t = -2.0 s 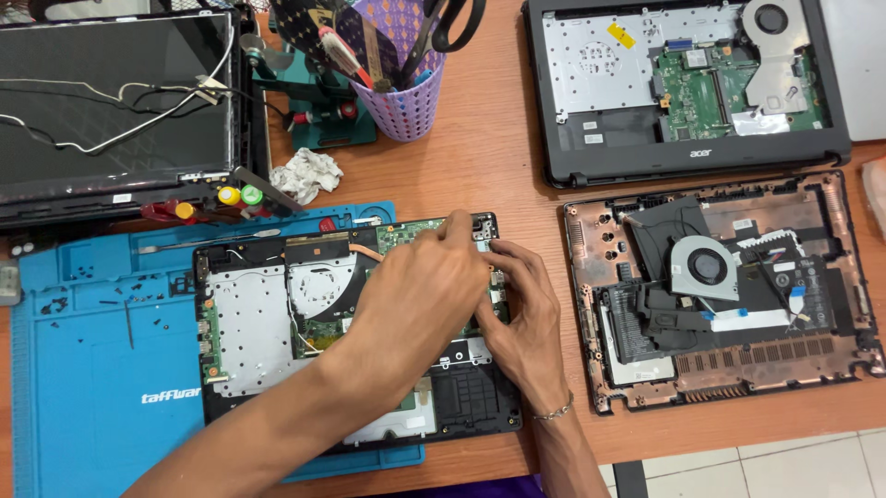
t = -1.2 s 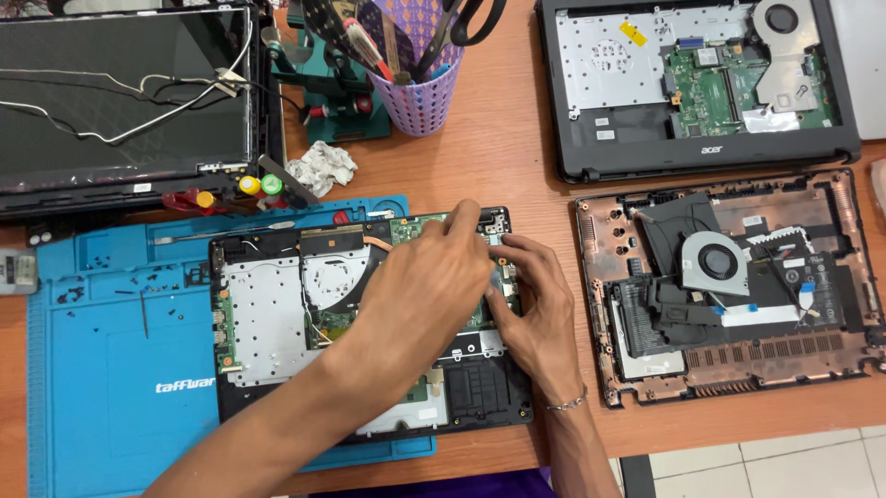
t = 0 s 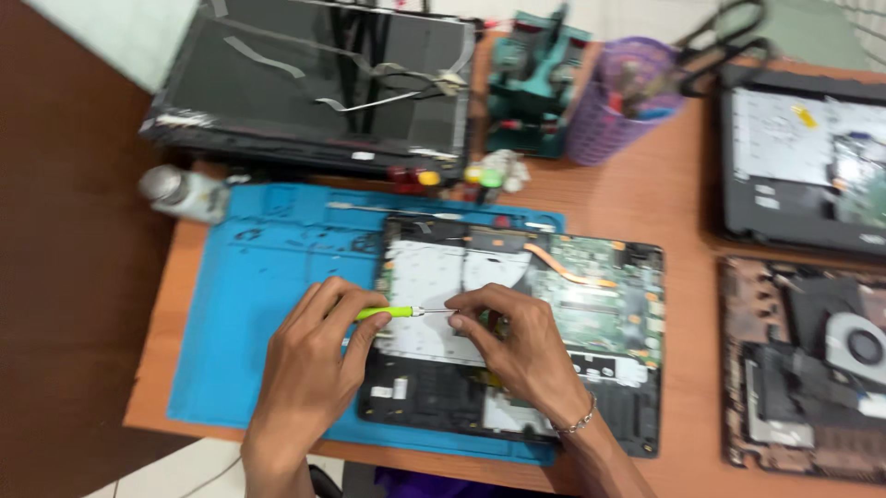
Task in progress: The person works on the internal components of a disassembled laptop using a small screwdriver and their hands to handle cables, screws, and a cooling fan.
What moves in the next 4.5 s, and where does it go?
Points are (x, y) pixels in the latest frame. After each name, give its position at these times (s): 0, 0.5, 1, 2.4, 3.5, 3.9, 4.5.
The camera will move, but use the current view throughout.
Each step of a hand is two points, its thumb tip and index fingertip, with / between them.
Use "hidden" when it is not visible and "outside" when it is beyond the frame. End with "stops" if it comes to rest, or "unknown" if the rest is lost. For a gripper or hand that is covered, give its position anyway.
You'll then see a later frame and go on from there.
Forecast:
small lime-green screwdriver: (395, 313) (278, 330) (263, 309) (427, 319) (608, 275) (626, 276) hidden
left hand: (384, 318)/(378, 307) (264, 335)/(265, 333) (247, 316)/(248, 312) (412, 331)/(404, 315) (596, 291)/(615, 282) (608, 291)/(623, 287) (622, 287)/(624, 274)
right hand: (454, 323)/(451, 309) (342, 315)/(343, 306) (334, 278)/(325, 263) (501, 299)/(493, 296) (632, 302)/(671, 258) stops

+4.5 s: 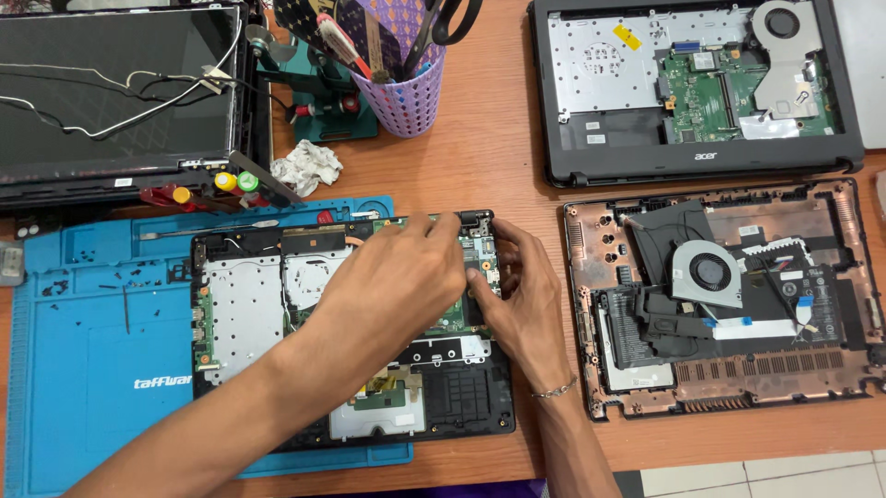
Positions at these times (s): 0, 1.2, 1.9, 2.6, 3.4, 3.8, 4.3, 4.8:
small lime-green screwdriver: hidden hidden hidden (240, 312) (87, 371) (69, 360) (77, 326) (59, 358)
left hand: (421, 269)/(421, 255) (422, 279)/(434, 258) (419, 264)/(422, 254) (229, 330)/(226, 310) (81, 386)/(80, 374) (60, 375)/(58, 362) (74, 340)/(66, 326) (48, 371)/(40, 358)
right hand: (471, 273)/(496, 219) (474, 271)/(495, 225) (474, 272)/(496, 223) (395, 306)/(400, 272) (148, 370)/(113, 325) (146, 361)/(131, 317) (154, 354)/(135, 314) (150, 338)/(151, 306)

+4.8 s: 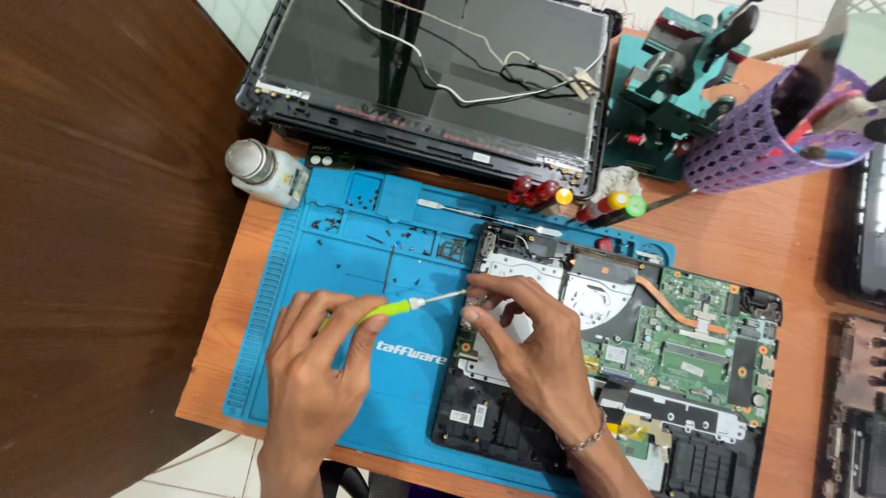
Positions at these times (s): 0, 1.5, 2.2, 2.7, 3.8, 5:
small lime-green screwdriver: (396, 307) (737, 350) (765, 341) (769, 342) (801, 350) hidden
left hand: (385, 318)/(379, 302) (720, 369)/(748, 354) (748, 359)/(765, 351) (753, 359)/(775, 349) (774, 371)/(803, 357) (780, 359)/(775, 341)
right hand: (467, 314)/(471, 281) (768, 373)/(815, 344) (740, 377)/(784, 336) (741, 375)/(781, 338) (741, 375)/(776, 339) (750, 376)/(785, 339)

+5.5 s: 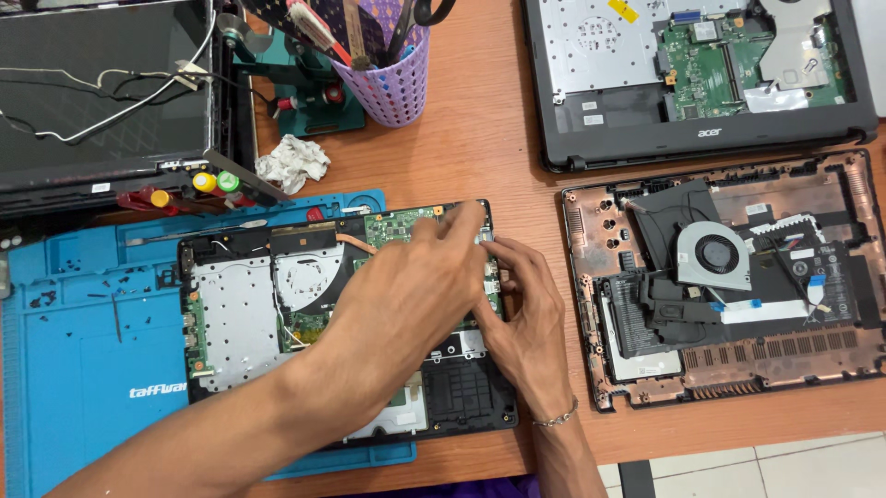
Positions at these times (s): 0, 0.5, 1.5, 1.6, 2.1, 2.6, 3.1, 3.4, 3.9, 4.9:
small lime-green screwdriver: hidden hidden hidden hidden hidden hidden (370, 261) (283, 313) (326, 297) (332, 296)
left hand: (428, 274)/(433, 249) (426, 266)/(423, 252) (443, 272)/(441, 254) (426, 272)/(433, 245) (433, 271)/(430, 251) (432, 276)/(435, 259) (360, 276)/(346, 262) (271, 320)/(264, 308) (317, 307)/(308, 300) (322, 305)/(315, 295)
right hand: (469, 286)/(485, 241) (472, 283)/(487, 241) (479, 285)/(489, 242) (479, 284)/(489, 243) (478, 285)/(487, 242) (482, 286)/(489, 242) (479, 286)/(484, 248) (446, 306)/(450, 269) (454, 299)/(459, 275) (456, 300)/(451, 271)

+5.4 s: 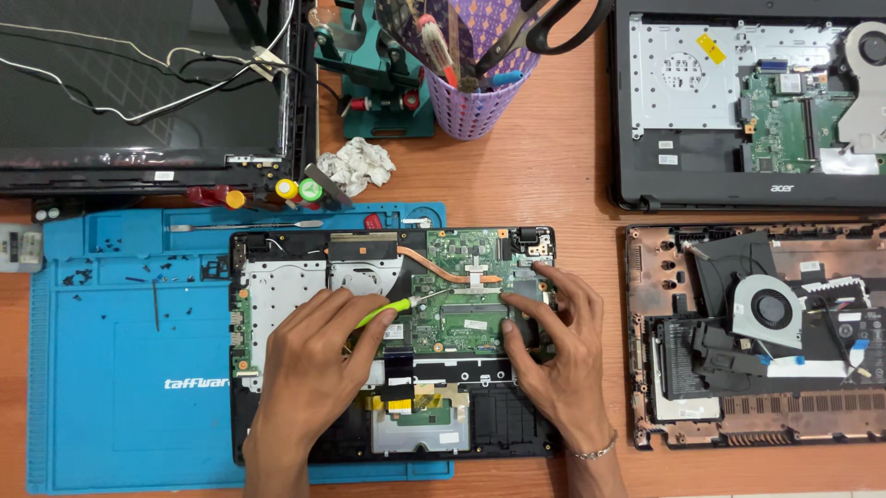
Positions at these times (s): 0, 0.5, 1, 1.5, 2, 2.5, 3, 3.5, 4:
small lime-green screwdriver: (396, 307) (263, 356) (153, 404) (112, 338) (117, 320) (95, 338) (108, 329) (105, 391) (132, 414)
left hand: (384, 316)/(379, 305) (249, 366)/(241, 362) (147, 417)/(140, 415) (109, 353)/(98, 342) (110, 332)/(105, 320) (81, 351)/(81, 346) (94, 338)/(99, 333) (82, 399)/(89, 396) (108, 424)/(110, 419)
right hand: (506, 324)/(507, 301) (448, 335)/(450, 310) (284, 351)/(286, 346) (205, 317)/(192, 287) (207, 314)/(198, 287) (180, 321)/(184, 292) (193, 324)/(195, 296) (179, 350)/(181, 322) (223, 360)/(221, 348)

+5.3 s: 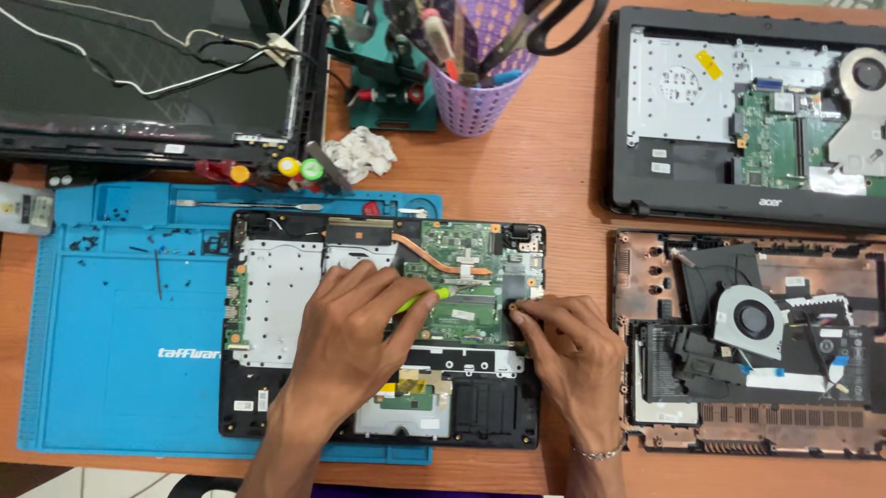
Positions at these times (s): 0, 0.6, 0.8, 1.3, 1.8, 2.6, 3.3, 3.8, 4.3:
small lime-green screwdriver: (433, 296) (464, 289) (460, 280) hidden hidden hidden hidden hidden hidden
left hand: (427, 302)/(419, 293) (458, 295)/(452, 286) (451, 299)/(479, 283) (510, 298)/(509, 291) (488, 317)/(518, 288) (510, 298)/(516, 291) (501, 290)/(505, 281) (493, 290)/(507, 270) (495, 282)/(496, 274)
right hand: (520, 316)/(524, 300) (528, 317)/(530, 300) (531, 315)/(534, 297) (544, 314)/(542, 297) (541, 317)/(540, 300) (536, 317)/(537, 300) (533, 315)/(537, 298) (530, 313)/(536, 295) (525, 313)/(530, 296)

